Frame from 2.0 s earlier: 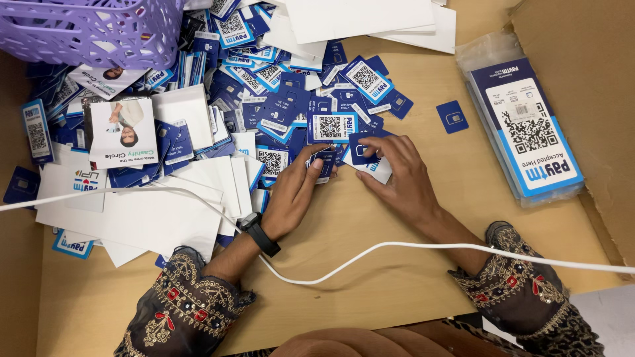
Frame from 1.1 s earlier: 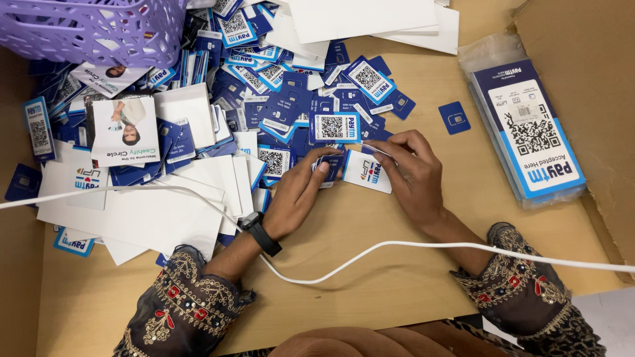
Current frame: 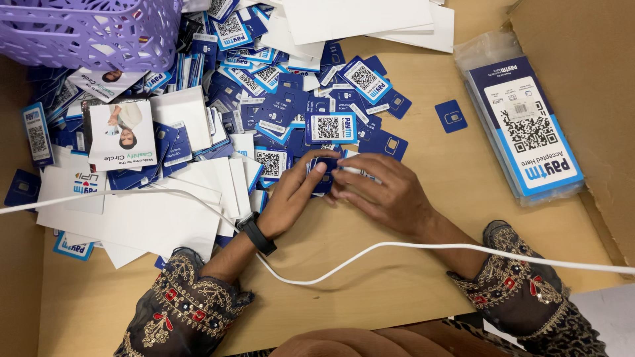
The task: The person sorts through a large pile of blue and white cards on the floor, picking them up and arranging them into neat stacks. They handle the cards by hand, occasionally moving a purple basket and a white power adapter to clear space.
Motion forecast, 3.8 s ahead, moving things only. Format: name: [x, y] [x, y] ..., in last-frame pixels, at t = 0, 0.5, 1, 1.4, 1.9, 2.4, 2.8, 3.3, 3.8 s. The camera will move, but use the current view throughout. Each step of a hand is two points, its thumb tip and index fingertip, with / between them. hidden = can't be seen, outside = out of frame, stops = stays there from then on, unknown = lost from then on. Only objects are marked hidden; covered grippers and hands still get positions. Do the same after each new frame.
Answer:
white Paytm UPI card: [361, 167] [362, 171] [360, 171] [402, 128] [310, 133] stops
right hand: [343, 194]/[339, 170] [350, 187]/[354, 142] [366, 170]/[358, 151] [409, 124]/[413, 114] [409, 124]/[456, 87] [354, 180]/[359, 138] [365, 177]/[360, 145] [384, 149]/[378, 133] [357, 176]/[357, 156]

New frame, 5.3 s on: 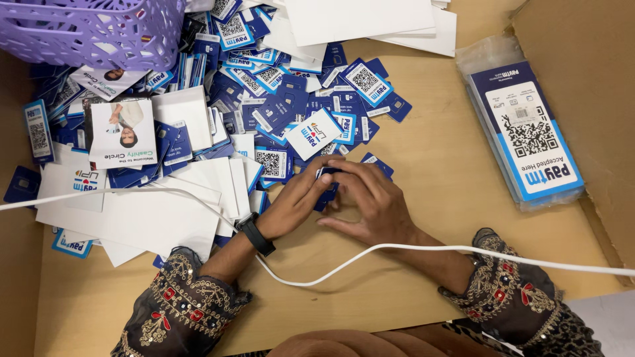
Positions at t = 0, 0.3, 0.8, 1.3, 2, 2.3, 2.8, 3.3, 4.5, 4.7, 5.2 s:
stack of blue SIM cards: [326, 186] [331, 182] [324, 182] [317, 177] [319, 177] [323, 180] [330, 187] [328, 185] [317, 175] stops
white Paytm UPI card: [314, 134] [314, 134] [314, 134] [314, 134] [314, 134] [314, 134] [314, 134] [314, 134] [364, 163] [376, 164] [417, 165]
blue SIM card with barcode: [378, 167] [378, 167] [376, 171] [374, 175] [362, 194] [333, 200] [338, 184] hidden hidden hidden hidden
Paytm QR code card: [342, 128] [342, 128] [342, 128] [342, 128] [342, 128] [342, 128] [342, 128] [342, 128] [346, 131] [358, 139] [384, 158]
left hand: [328, 176]/[339, 156] [334, 180]/[339, 151] [320, 166]/[336, 150] [307, 156]/[330, 149] [312, 159]/[332, 149] [321, 164]/[338, 155] [325, 170]/[346, 168] [331, 176]/[338, 153] [316, 161]/[324, 140] stops
right hand: [322, 220]/[333, 175] [326, 207]/[334, 163] [333, 207]/[338, 160] [380, 190]/[366, 158] [361, 193]/[354, 177] [345, 198]/[341, 190] [349, 180]/[342, 160] [324, 209]/[330, 163] [352, 159]/[349, 128] [369, 139]/[371, 128] [358, 160]/[358, 141]

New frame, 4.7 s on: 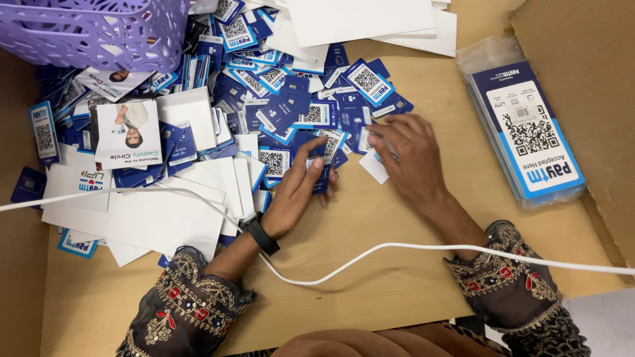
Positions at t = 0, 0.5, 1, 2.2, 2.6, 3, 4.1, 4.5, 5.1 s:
white Paytm UPI card: [380, 163] [421, 163] stops
Paytm QR code card: [360, 138] [387, 157] [388, 156] [379, 167] stops
blue SIM card with barcode: hidden hidden hidden [362, 134] [363, 159] [363, 158] [338, 169] hidden hidden
right hand: [371, 139]/[372, 128] [360, 159]/[359, 141] [361, 162]/[377, 138] [353, 152]/[366, 115] [350, 184]/[356, 124] [359, 181]/[354, 139] [322, 206]/[329, 165] [342, 177]/[356, 138] [335, 190]/[345, 153]

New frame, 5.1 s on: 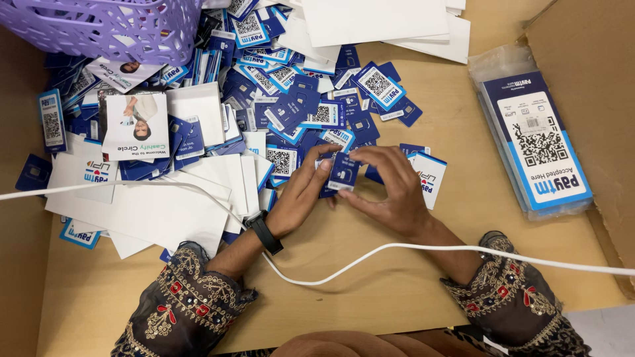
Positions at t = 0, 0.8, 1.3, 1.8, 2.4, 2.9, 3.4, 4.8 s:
blue SIM card: [374, 173] [378, 169] [370, 167] [339, 185] hidden hidden hidden hidden
blue SIM card: hidden [360, 152] [360, 152] [360, 152] [363, 155] [370, 155] [341, 175] hidden
blue SIM card with barcode: [363, 127] [363, 127] [363, 127] [363, 127] [363, 127] [363, 127] [363, 127] [374, 161]
left hand: [327, 162]/[339, 150] [334, 168]/[342, 154] [333, 167]/[341, 153] [341, 179]/[344, 154] [336, 170]/[341, 154] [332, 167]/[337, 150] [340, 175]/[346, 156] [337, 171]/[338, 151]
right hand: [342, 192]/[355, 156] [371, 184]/[374, 143] [361, 185]/[370, 143] [333, 206]/[344, 160] [357, 178]/[371, 131] [371, 160]/[371, 142] [351, 185]/[347, 173] [360, 178]/[367, 141]

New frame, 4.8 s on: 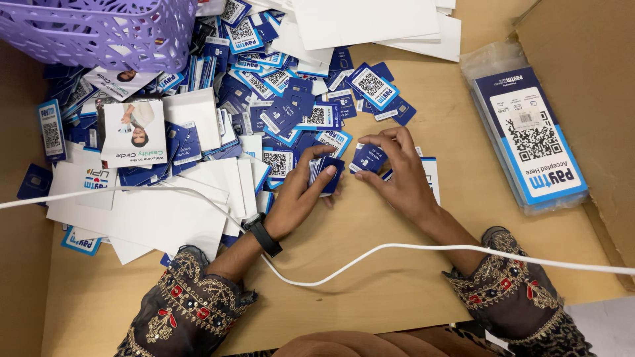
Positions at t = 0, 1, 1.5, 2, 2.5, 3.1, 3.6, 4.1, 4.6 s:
stack of blue SIM cards: [326, 174] [327, 179] [326, 174] [297, 160] [308, 163] [318, 166] [312, 170] [291, 158] [310, 162]
blue SIM card with barcode: [368, 159] [346, 170] hidden hidden hidden hidden hidden hidden hidden
blue SIM card: hidden hidden hidden [329, 160] [352, 164] [355, 167] [339, 167] [344, 171] [345, 169]
left hand: [333, 170]/[334, 151] [339, 180]/[338, 162] [331, 171]/[331, 155] [300, 153]/[301, 139] [312, 156]/[315, 145] [331, 168]/[330, 148] [321, 167]/[320, 146] [302, 152]/[299, 135] [322, 160]/[319, 143]
right hand: [356, 177]/[362, 140] [340, 188]/[349, 148] [337, 195]/[337, 149] [336, 194]/[337, 149] [349, 179]/[357, 141] [365, 158]/[362, 157] [347, 179]/[344, 163] [332, 200]/[346, 152] [345, 190]/[353, 147]

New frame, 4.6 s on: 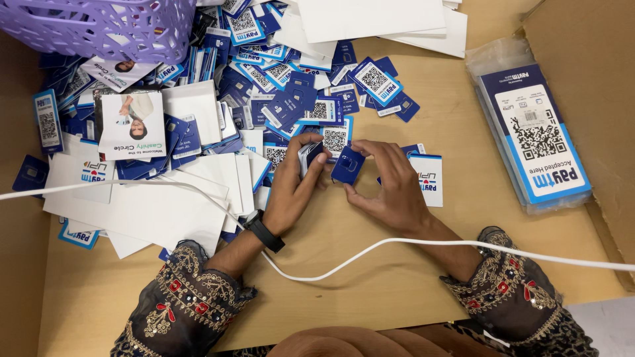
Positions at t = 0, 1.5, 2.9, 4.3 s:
Paytm QR code card: [335, 138] [358, 136] [349, 139] [349, 139]
blue SIM card with barcode: hidden [375, 155] [361, 150] [341, 168]
right hand: [347, 187]/[355, 143] [362, 164]/[381, 127] [366, 161]/[379, 148] [338, 201]/[343, 170]

